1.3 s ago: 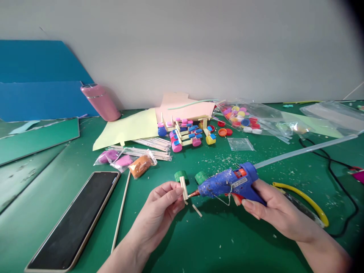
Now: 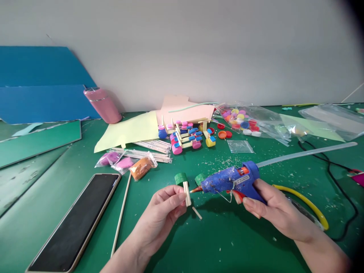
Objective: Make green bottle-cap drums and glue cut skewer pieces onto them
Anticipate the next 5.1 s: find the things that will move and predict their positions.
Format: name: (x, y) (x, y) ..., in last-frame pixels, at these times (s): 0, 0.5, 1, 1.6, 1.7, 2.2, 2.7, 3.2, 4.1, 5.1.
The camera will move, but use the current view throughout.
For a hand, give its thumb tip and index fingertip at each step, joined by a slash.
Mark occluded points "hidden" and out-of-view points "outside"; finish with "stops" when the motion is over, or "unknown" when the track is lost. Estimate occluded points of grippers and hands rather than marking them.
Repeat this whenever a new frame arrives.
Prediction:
blue hot glue gun: (232, 181) (231, 186) (231, 184) (231, 185) (231, 186) (231, 185) (232, 183) (233, 180) (235, 173) (241, 164)
bundle of glued skewer pieces: (187, 193) (185, 192) (187, 194) (186, 193) (186, 193) (187, 194) (188, 196) (190, 199) (191, 199) (171, 182)
left hand: (188, 192)/(186, 200) (186, 190)/(184, 198) (187, 192)/(186, 199) (186, 192)/(185, 200) (186, 192)/(185, 199) (188, 193)/(186, 201) (188, 193)/(187, 200) (192, 198)/(190, 202) (192, 199)/(190, 204) (173, 182)/(171, 188)
right hand: (244, 198)/(237, 196) (245, 202)/(237, 201) (244, 200)/(237, 199) (245, 203)/(239, 200) (246, 203)/(239, 201) (245, 202)/(238, 200) (244, 199)/(238, 198) (245, 196)/(237, 196) (245, 189)/(239, 188) (231, 181)/(227, 175)

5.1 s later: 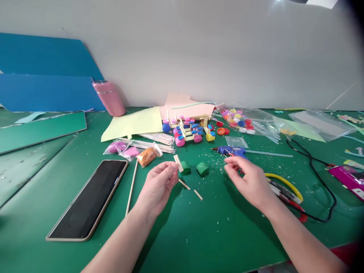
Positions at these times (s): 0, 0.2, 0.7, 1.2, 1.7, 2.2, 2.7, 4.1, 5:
bundle of glued skewer pieces: (179, 163) (178, 163) (175, 162) (194, 176) (199, 183) stops
short cut skewer piece: (184, 184) (184, 184) (182, 188) (207, 177) (207, 179) (205, 180) stops
left hand: (180, 163)/(178, 168) (179, 163)/(178, 168) (177, 162)/(175, 167) (196, 175)/(192, 183) (201, 181)/(198, 189) unknown
right hand: (228, 167)/(225, 163) (193, 188)/(190, 189) (190, 191)/(187, 194) (205, 176)/(206, 182) (202, 182)/(206, 184) (201, 183)/(205, 186) (201, 183)/(204, 186) (200, 184)/(201, 187) (200, 183)/(201, 187)

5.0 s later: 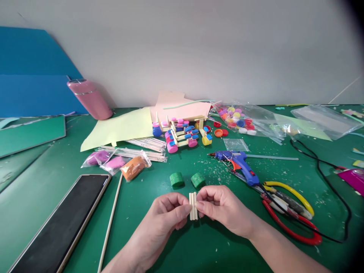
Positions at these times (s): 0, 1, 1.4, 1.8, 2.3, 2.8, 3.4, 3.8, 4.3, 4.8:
bundle of glued skewer pieces: (193, 206) (193, 207) (193, 207) (193, 205) (193, 206) (193, 206) (193, 207) (196, 210) (196, 213) (196, 214)
left hand: (194, 204)/(190, 213) (194, 203)/(190, 213) (194, 203)/(191, 213) (193, 204)/(190, 212) (193, 203)/(189, 213) (193, 204)/(189, 214) (195, 203)/(189, 215) (194, 203)/(191, 220) stops

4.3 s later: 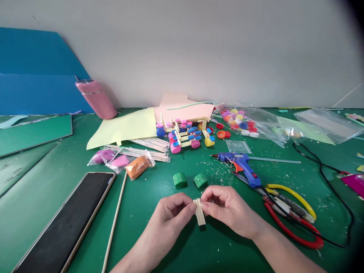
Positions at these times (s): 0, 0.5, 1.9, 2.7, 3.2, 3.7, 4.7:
bundle of glued skewer pieces: (200, 212) (199, 213) (186, 195) (187, 203) (189, 201) (190, 198) (197, 199)
short cut skewer piece: (202, 212) (202, 212) (188, 194) (189, 201) (190, 199) (191, 196) (198, 196)
left hand: (198, 201)/(196, 219) (199, 202)/(196, 220) (183, 191)/(183, 203) (182, 195)/(182, 202) (152, 139)/(155, 135) (186, 193)/(187, 200) (189, 194)/(190, 208)
right hand: (199, 210)/(203, 212) (198, 210)/(202, 212) (181, 206)/(184, 214) (184, 214)/(187, 187) unknown

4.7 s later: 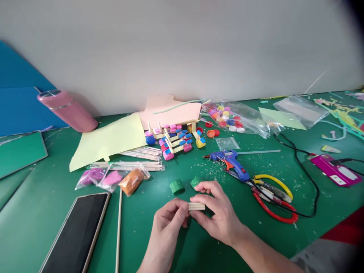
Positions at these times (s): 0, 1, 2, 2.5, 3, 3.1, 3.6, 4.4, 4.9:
bundle of glued skewer pieces: (196, 206) (201, 199) (201, 225) (179, 212) (179, 216) (179, 217) (184, 223) (206, 175) (201, 184)
short cut skewer piece: (196, 204) (201, 197) (201, 223) (179, 213) (181, 217) (181, 218) (184, 221) (206, 173) (200, 182)
short cut skewer piece: (195, 217) (195, 217) (183, 195) (178, 186) (184, 155) stops
green bottle-cap drum: (177, 187) (177, 187) (162, 184) (148, 191) (155, 191) (156, 190) (161, 190) (175, 198) (182, 199)
left hand: (188, 204)/(191, 216) (173, 198)/(176, 200) (167, 188)/(161, 179) (154, 198)/(142, 186) (160, 195)/(152, 184) (160, 195)/(153, 184) (164, 195)/(159, 185) (177, 204)/(177, 197) (184, 207)/(187, 198)
right hand: (194, 211)/(190, 202) (199, 203)/(196, 197) (198, 229)/(197, 232) (178, 219)/(176, 220) (189, 216)/(177, 205) (184, 219)/(174, 211) (182, 226)/(185, 225) (204, 180)/(203, 181) (199, 187)/(195, 185)

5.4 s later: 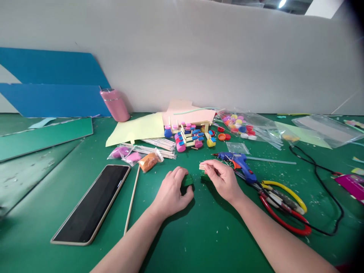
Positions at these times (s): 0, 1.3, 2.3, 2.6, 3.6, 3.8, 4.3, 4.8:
bundle of glued skewer pieces: (205, 167) (199, 178) (197, 179) (196, 180) (197, 181) (197, 181) (198, 182) (200, 186)
short cut skewer piece: (205, 165) (199, 177) (197, 178) (197, 178) (198, 180) (198, 180) (198, 180) (201, 185)
right hand: (206, 167)/(201, 167) (202, 174)/(195, 181) (199, 175)/(194, 180) (200, 177)/(194, 182) (201, 177)/(194, 182) (201, 178)/(194, 182) (202, 178)/(193, 181) (203, 181)/(199, 182)

